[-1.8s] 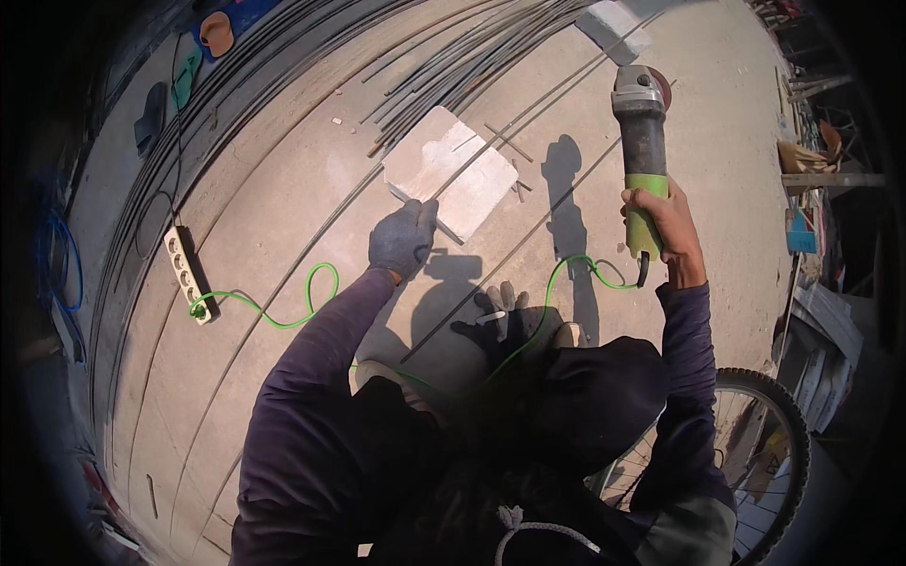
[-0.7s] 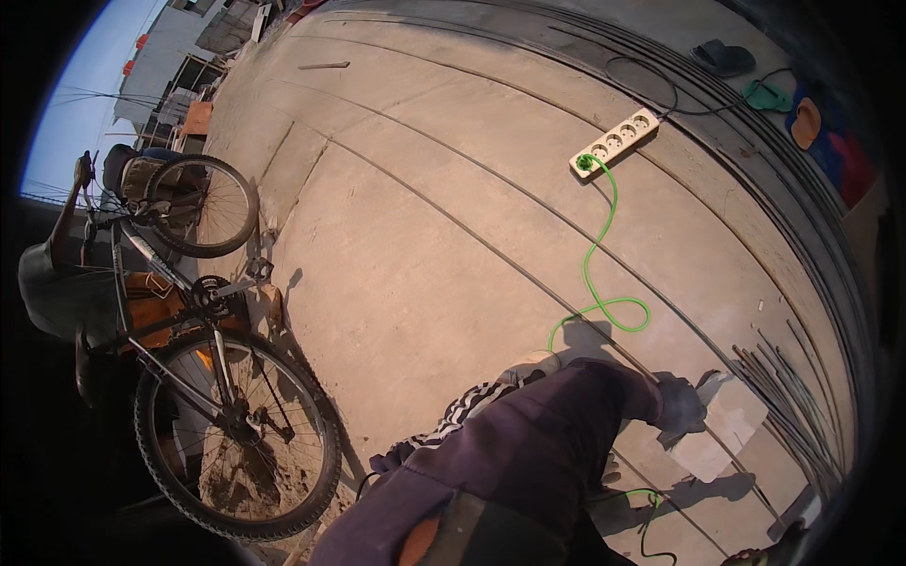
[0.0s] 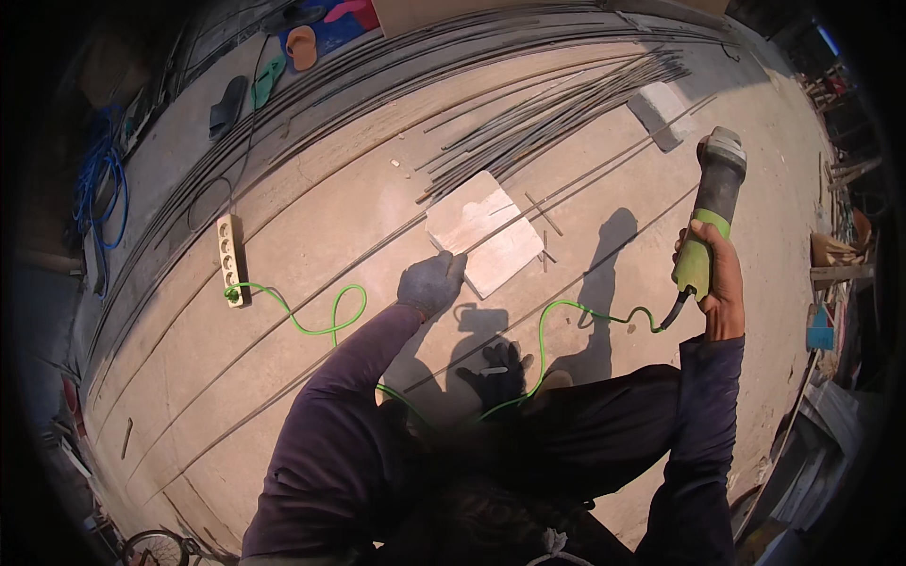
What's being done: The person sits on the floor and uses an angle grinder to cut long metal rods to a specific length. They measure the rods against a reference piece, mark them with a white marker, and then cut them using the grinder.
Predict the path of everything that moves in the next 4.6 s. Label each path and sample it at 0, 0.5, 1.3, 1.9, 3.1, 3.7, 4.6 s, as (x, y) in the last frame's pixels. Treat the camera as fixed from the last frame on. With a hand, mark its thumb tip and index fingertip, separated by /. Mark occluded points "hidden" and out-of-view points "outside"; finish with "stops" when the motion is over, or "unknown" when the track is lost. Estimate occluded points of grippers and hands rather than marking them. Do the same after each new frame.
green and black angle grinder: (712, 209) (730, 196) (523, 236) (533, 233) (565, 202) (551, 215) (535, 230)
long metal rod: (456, 258) (459, 254) (445, 250) (445, 250) (432, 274) (441, 258) (441, 249)
left hand: (462, 262)/(450, 270) (461, 266)/(455, 262) (446, 254)/(428, 267) (444, 255)/(426, 267) (463, 263)/(460, 266) (451, 264)/(444, 263) (436, 256)/(427, 262)
right hand: (695, 221)/(690, 224) (698, 236)/(713, 224) (531, 286)/(548, 250) (540, 283)/(559, 249) (571, 254)/(580, 227) (557, 264)/(570, 237) (541, 280)/(560, 245)

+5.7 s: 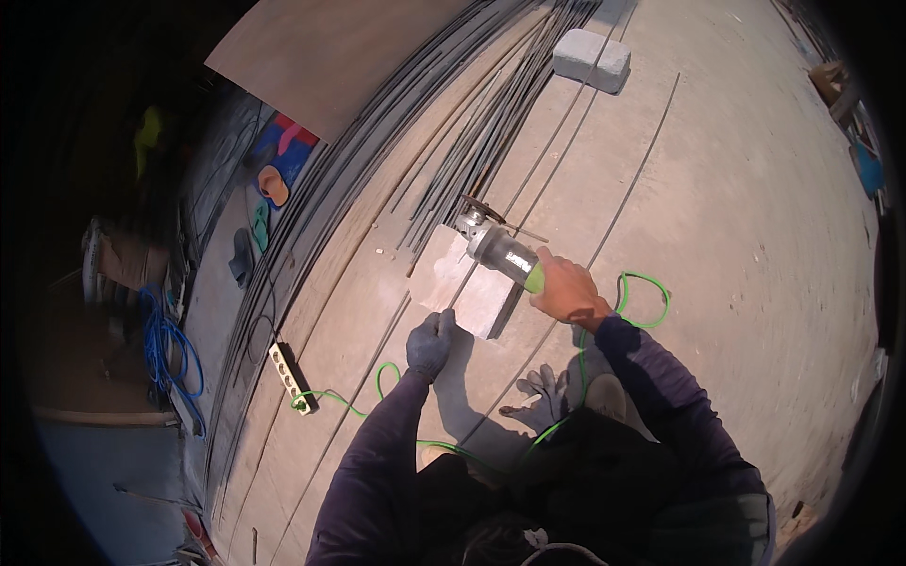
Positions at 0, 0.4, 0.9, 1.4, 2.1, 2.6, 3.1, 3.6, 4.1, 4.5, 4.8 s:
green and black angle grinder: (505, 253) (500, 256) (502, 256) (502, 255) (505, 255) (504, 254) (504, 254) (504, 254) (507, 254) (556, 221) (595, 232)
long metal rod: (450, 308) (451, 308) (451, 308) (452, 308) (451, 307) (450, 308) (450, 308) (452, 308) (449, 309) (438, 323) (438, 323)
left hand: (448, 313)/(444, 327) (451, 313)/(447, 326) (450, 312)/(446, 327) (451, 313)/(446, 327) (450, 313)/(445, 326) (450, 313)/(445, 327) (449, 313)/(446, 328) (450, 313)/(447, 327) (450, 313)/(445, 326) (536, 321)/(520, 304) (582, 320)/(565, 309)
right hand: (537, 296)/(540, 258) (537, 297)/(543, 257) (535, 298)/(541, 256) (536, 297)/(541, 254) (536, 296)/(541, 257) (536, 295)/(541, 258) (535, 297)/(542, 253) (535, 297)/(542, 253) (532, 298)/(541, 258) (534, 249)/(541, 234) (568, 255)/(576, 247)

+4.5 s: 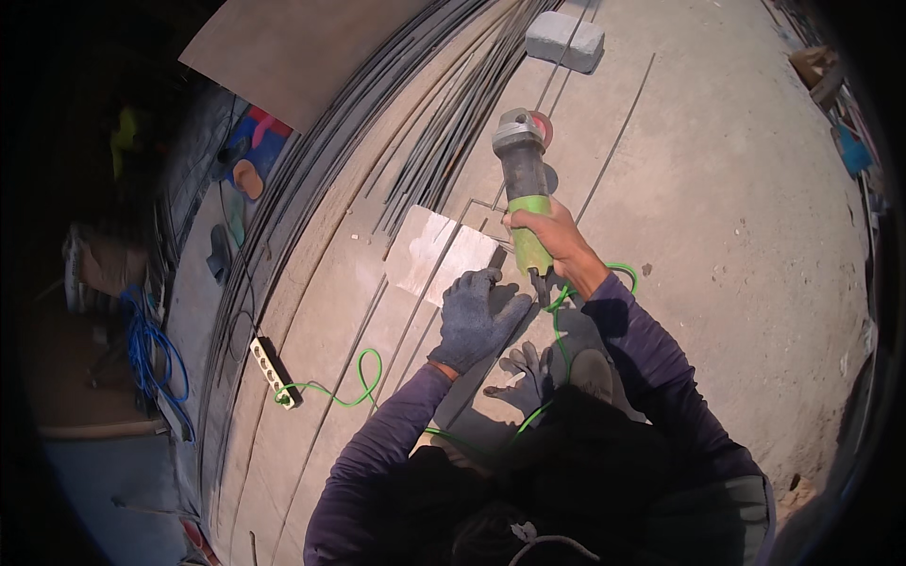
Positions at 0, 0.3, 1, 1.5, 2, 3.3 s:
green and black angle grinder: (525, 184) (567, 196) (619, 240) (692, 290) (745, 331) (708, 320)
left hand: (514, 296)/(496, 280) (560, 294)/(542, 283) (598, 254)/(597, 256) (586, 208)/(566, 198) (538, 142)/(529, 150) (339, 339)/(329, 333)
right hand: (507, 222)/(515, 208) (543, 228)/(551, 221) (570, 302)/(596, 283) (672, 312)/(674, 314) (723, 334)/(734, 355) (578, 276)/(587, 258)

